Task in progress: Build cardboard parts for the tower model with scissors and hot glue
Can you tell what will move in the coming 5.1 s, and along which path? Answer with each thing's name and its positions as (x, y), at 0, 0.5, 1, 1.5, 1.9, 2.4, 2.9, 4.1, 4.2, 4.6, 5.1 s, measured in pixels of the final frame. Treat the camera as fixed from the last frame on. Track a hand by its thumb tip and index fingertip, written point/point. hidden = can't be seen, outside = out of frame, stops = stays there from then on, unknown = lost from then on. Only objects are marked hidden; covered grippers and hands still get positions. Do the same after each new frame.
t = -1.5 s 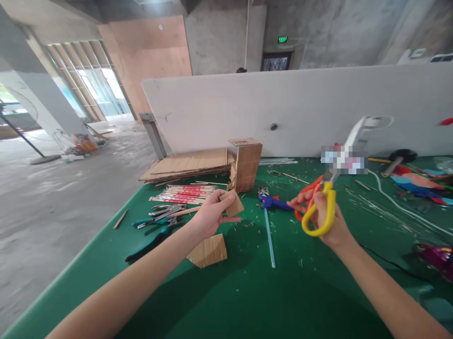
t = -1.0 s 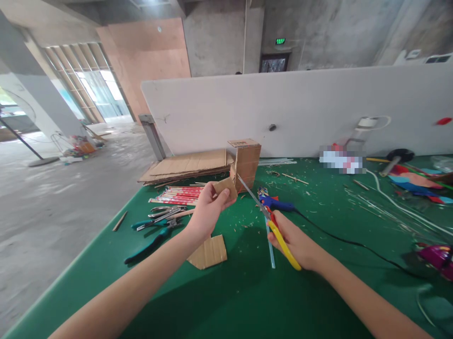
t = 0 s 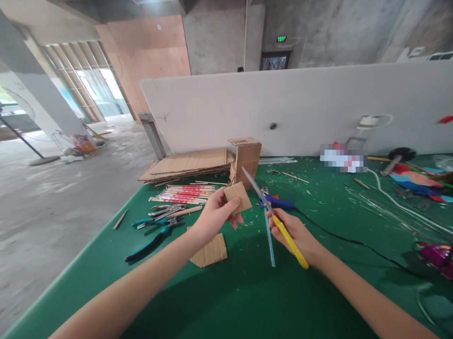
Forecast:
scissors with red and yellow handles: (273, 216) (322, 186) (308, 192) (299, 196) (300, 196) (297, 197) (295, 198) (293, 199) (292, 199) (291, 199) (288, 201)
small cardboard square: (238, 198) (237, 224) stops
thin stick with small cardboard disc: hidden hidden hidden (233, 177) (238, 197) (237, 210) (238, 213) stops
left hand: (243, 201)/(239, 199) (225, 179)/(229, 173) (231, 178)/(235, 172) (232, 178)/(234, 176) (234, 187)/(236, 186) (235, 203)/(239, 203) (237, 205)/(240, 206) (234, 202)/(237, 203) (234, 202)/(237, 203) (236, 204)/(240, 205) (237, 204)/(240, 205)
right hand: (268, 227)/(270, 223) (316, 190)/(301, 191) (305, 196)/(290, 196) (296, 201)/(284, 202) (299, 196)/(284, 202) (296, 199)/(282, 203) (293, 201)/(281, 205) (291, 203)/(280, 207) (290, 204)/(280, 207) (289, 205)/(279, 207) (287, 207)/(277, 208)

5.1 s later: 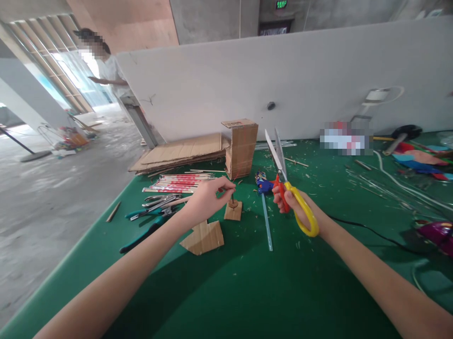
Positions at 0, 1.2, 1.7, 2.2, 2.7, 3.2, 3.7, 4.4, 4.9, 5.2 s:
scissors with red and yellow handles: (286, 185) (310, 173) (315, 188) stops
small cardboard square: (233, 211) (233, 211) (233, 211) (242, 203) (241, 203) (239, 200) (240, 203) (244, 202) (247, 199) (249, 198)
left hand: (231, 191)/(234, 192) (228, 193)/(231, 194) (222, 196)/(221, 202) (223, 193)/(225, 194) (222, 191)/(220, 194) (223, 196)/(220, 200) (223, 197)/(218, 201) (221, 205)/(218, 215) (230, 204)/(225, 211) (230, 209)/(229, 217)
right hand: (284, 192)/(274, 193) (296, 181)/(312, 187) (313, 188)/(327, 194) (254, 183)/(252, 187) (244, 213)/(253, 205) (244, 210)/(249, 202) (244, 209)/(244, 203) (249, 203)/(248, 203) (251, 202)/(248, 202) (253, 200)/(249, 197)

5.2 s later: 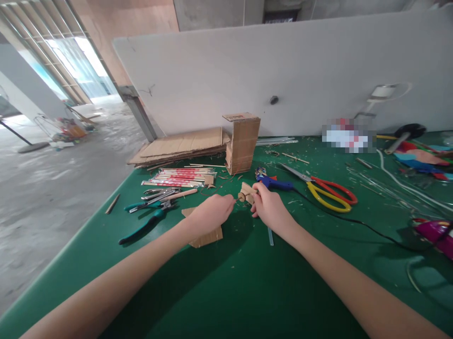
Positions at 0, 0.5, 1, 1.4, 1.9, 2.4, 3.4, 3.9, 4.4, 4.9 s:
small cardboard square: (248, 193) (253, 179) (254, 177) (254, 178) (252, 185) (253, 183) (251, 184) (257, 190) (253, 191) (252, 191)
thin stick with small cardboard disc: (240, 198) (242, 188) (245, 188) (244, 188) (243, 193) stops
left hand: (229, 204)/(228, 211) (234, 197)/(230, 202) (236, 191)/(234, 203) (237, 195)/(233, 206) (229, 204)/(227, 207) (235, 191)/(232, 204) (233, 198)/(228, 202) (235, 196)/(237, 196) (233, 192)/(235, 197) (235, 193)/(235, 200)
right hand: (253, 195)/(249, 192) (255, 186)/(252, 184) (262, 186)/(255, 184) (262, 188)/(256, 187) (258, 192)/(257, 200) (258, 193)/(255, 196) (257, 195)/(251, 195) (261, 184)/(256, 180) (258, 188)/(252, 184) (259, 189)/(251, 185)

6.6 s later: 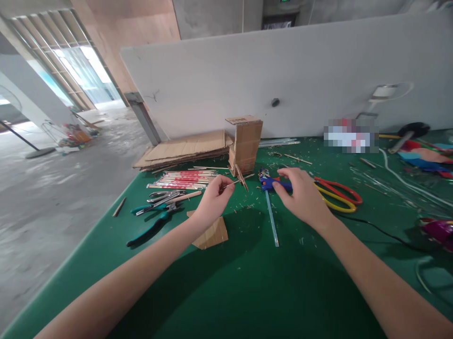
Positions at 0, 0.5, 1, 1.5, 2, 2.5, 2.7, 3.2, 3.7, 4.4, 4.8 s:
small cardboard square: (241, 177) (248, 185) (251, 197) (250, 202) (246, 205) (247, 204) (249, 201) (253, 201) (254, 202) (258, 205) (259, 206)
thin stick with small cardboard disc: (238, 180) (243, 188) (247, 196) (247, 201) (241, 202) (242, 202) (244, 201) (246, 200) (247, 201) (251, 205) (251, 205)
left hand: (234, 185)/(232, 188) (235, 192)/(235, 193) (238, 199)/(238, 199) (236, 201)/(240, 202) (232, 201)/(235, 203) (233, 203)/(236, 205) (236, 201)/(238, 204) (242, 199)/(241, 202) (243, 198)/(240, 203) stops
right hand: (273, 185)/(273, 176) (260, 193)/(258, 184) (251, 212)/(246, 189) (251, 215)/(245, 197) (248, 219)/(240, 200) (249, 217)/(241, 193) (249, 212)/(247, 186) (250, 211)/(252, 189) (252, 212)/(253, 190) (255, 213)/(261, 197) (255, 213)/(260, 197)

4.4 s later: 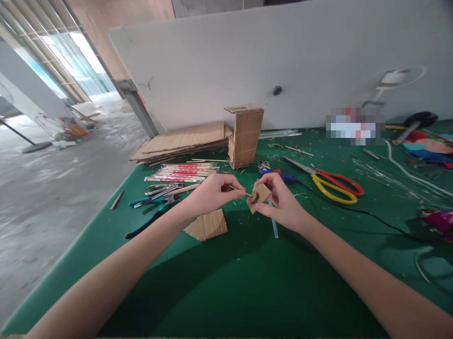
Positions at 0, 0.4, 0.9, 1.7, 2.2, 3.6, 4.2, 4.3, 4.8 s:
small cardboard square: (258, 197) (259, 197) (258, 197) (258, 198) (249, 194) (221, 188) stops
thin stick with small cardboard disc: (251, 196) (251, 196) (251, 195) (250, 196) (242, 190) (219, 182) (221, 184) stops
blue hot glue gun: (271, 172) (271, 172) (271, 172) (271, 172) (271, 172) (261, 190) (257, 191) stops
left hand: (246, 192)/(243, 198) (245, 192)/(242, 197) (243, 190)/(240, 195) (243, 190)/(238, 195) (240, 184)/(235, 190) (220, 172)/(210, 180) (223, 176)/(215, 184) stops
right hand: (255, 204)/(261, 189) (255, 205)/(260, 188) (255, 204)/(261, 188) (255, 204)/(260, 190) (260, 192)/(257, 175) (252, 202)/(257, 205) (249, 203)/(260, 210) (249, 203)/(258, 211) (249, 204)/(253, 208)

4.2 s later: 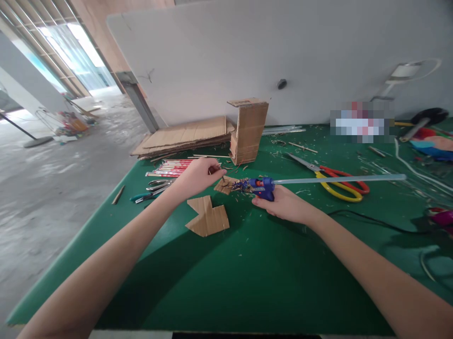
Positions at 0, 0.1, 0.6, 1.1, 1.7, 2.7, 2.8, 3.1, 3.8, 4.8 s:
left hand: (225, 171)/(217, 179) (226, 172)/(217, 179) (225, 173)/(218, 181) (224, 174)/(219, 181) (224, 174)/(225, 173) (223, 174)/(226, 173) (223, 174)/(226, 173) (222, 174)/(226, 173) (223, 175)/(228, 171) (223, 174)/(225, 168)

